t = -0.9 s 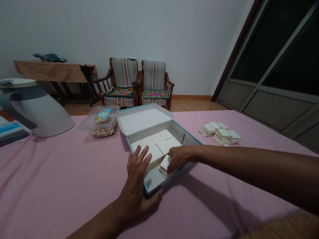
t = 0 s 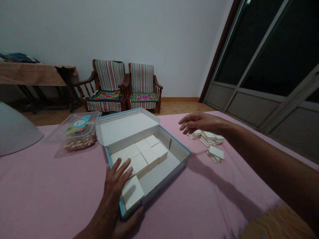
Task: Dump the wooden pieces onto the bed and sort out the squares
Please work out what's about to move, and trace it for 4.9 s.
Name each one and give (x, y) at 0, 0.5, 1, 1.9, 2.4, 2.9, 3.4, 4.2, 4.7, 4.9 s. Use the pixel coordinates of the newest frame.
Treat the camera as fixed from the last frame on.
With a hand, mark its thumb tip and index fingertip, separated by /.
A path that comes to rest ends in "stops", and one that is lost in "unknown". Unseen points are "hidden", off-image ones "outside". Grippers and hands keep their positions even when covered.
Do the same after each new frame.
stack of pale wooden squares: (194, 134) (193, 132) (192, 131) (188, 131) (187, 131) (187, 131) (187, 133) (166, 160) (164, 166) (164, 168)
left hand: (136, 199)/(132, 173) (126, 180)/(131, 169) (127, 180)/(131, 168) (127, 181)/(132, 169) (129, 182)/(132, 169) (127, 181)/(132, 169) (127, 181)/(133, 169) (146, 213)/(140, 180) (148, 217)/(143, 181) (147, 215)/(143, 181)
right hand: (183, 127)/(178, 127) (194, 132)/(200, 129) (192, 134)/(198, 130) (187, 135)/(192, 129) (189, 137)/(192, 131) (188, 137)/(191, 131) (187, 140)/(190, 136) (168, 168)/(170, 161) (167, 179)/(169, 167) (173, 175)/(169, 168)

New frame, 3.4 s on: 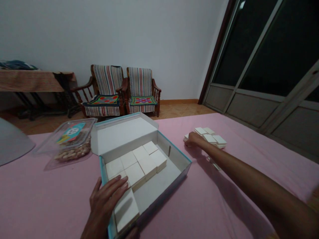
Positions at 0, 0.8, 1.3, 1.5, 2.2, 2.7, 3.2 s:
stack of pale wooden squares: (187, 138) (165, 170) (163, 177) (163, 180) (153, 193) (149, 190) (150, 189)
left hand: (123, 196)/(128, 183) (142, 236)/(135, 198) outside/(138, 200) outside/(138, 199) (140, 230)/(140, 200) (135, 219)/(139, 197) (135, 221)/(137, 196)
right hand: (187, 146)/(190, 141) (167, 180)/(170, 171) (166, 192)/(168, 177) (173, 188)/(168, 179) (162, 189)/(161, 188) (162, 192)/(161, 189) (201, 133)/(196, 131)

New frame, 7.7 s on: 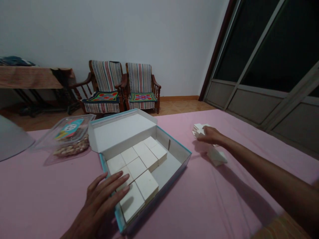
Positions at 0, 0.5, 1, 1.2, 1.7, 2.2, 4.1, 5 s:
light blue cardboard box with hinged lid: (138, 164) (138, 164) (138, 164) (138, 159) (144, 163) (144, 163) (148, 159) (183, 152)
stack of pale wooden squares: (199, 133) (166, 158) (166, 164) (168, 163) (158, 175) (158, 175) (190, 168) (190, 168)
left hand: (124, 231)/(128, 192) (139, 236)/(136, 189) (139, 233)/(136, 190) (141, 227)/(136, 190) (121, 213)/(122, 200) (124, 209)/(129, 184) (120, 192)/(125, 170) (168, 189)/(162, 166)
right hand: (198, 139)/(203, 135) (169, 167)/(171, 159) (166, 177)/(170, 165) (174, 173)/(174, 163) (166, 184)/(170, 180) (173, 183)/(172, 179) (203, 137)/(192, 122) (203, 137)/(189, 125)

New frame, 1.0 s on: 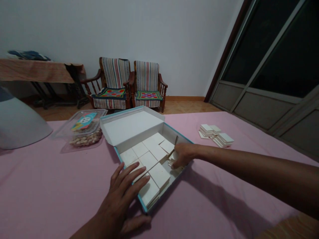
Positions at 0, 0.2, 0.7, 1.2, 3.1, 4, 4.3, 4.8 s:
light blue cardboard box with hinged lid: (149, 153) (149, 152) (154, 157) (154, 156) (156, 154) (190, 150) (190, 149) (188, 151)
stack of pale wooden squares: (173, 160) (175, 159) (167, 169) (166, 169) (198, 165) stops
stack of pale wooden squares: (206, 129) (206, 129) (206, 129) (206, 129) (202, 132) stops
left hand: (150, 217)/(148, 179) (152, 213)/(148, 179) (133, 199)/(135, 187) (136, 196)/(141, 173) (130, 181)/(136, 162) (177, 182)/(172, 161) (176, 183)/(172, 161) (173, 184)/(173, 162)
right hand: (174, 171)/(176, 161) (182, 168)/(181, 160) (175, 178)/(177, 175) (181, 177)/(179, 175) (210, 138)/(199, 122) (210, 138)/(195, 125) (205, 135)/(198, 128) (203, 138)/(200, 132)

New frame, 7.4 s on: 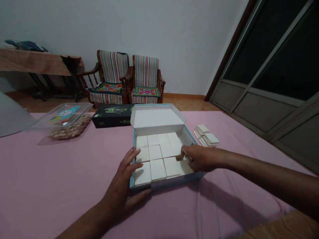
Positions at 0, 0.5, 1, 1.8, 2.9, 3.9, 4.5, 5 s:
stack of pale wooden squares: (187, 165) (188, 165) (188, 164) (185, 157) hidden hidden (184, 163) (184, 163)
right hand: (193, 164)/(183, 159) (199, 164)/(189, 166) (196, 156)/(188, 161) (193, 151)/(186, 152) unknown

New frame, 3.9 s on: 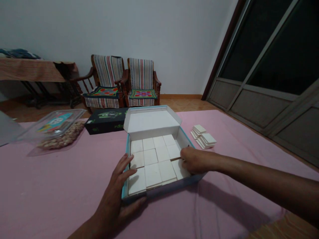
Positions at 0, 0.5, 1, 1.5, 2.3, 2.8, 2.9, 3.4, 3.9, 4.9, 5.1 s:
stack of pale wooden squares: (208, 140) (208, 140) (208, 140) (202, 138) (202, 140) (207, 132) (196, 130) (141, 149) (145, 154) (147, 167) (148, 163)
single pale wooden square: hidden hidden hidden hidden hidden hidden hidden hidden hidden (149, 157) (145, 143)

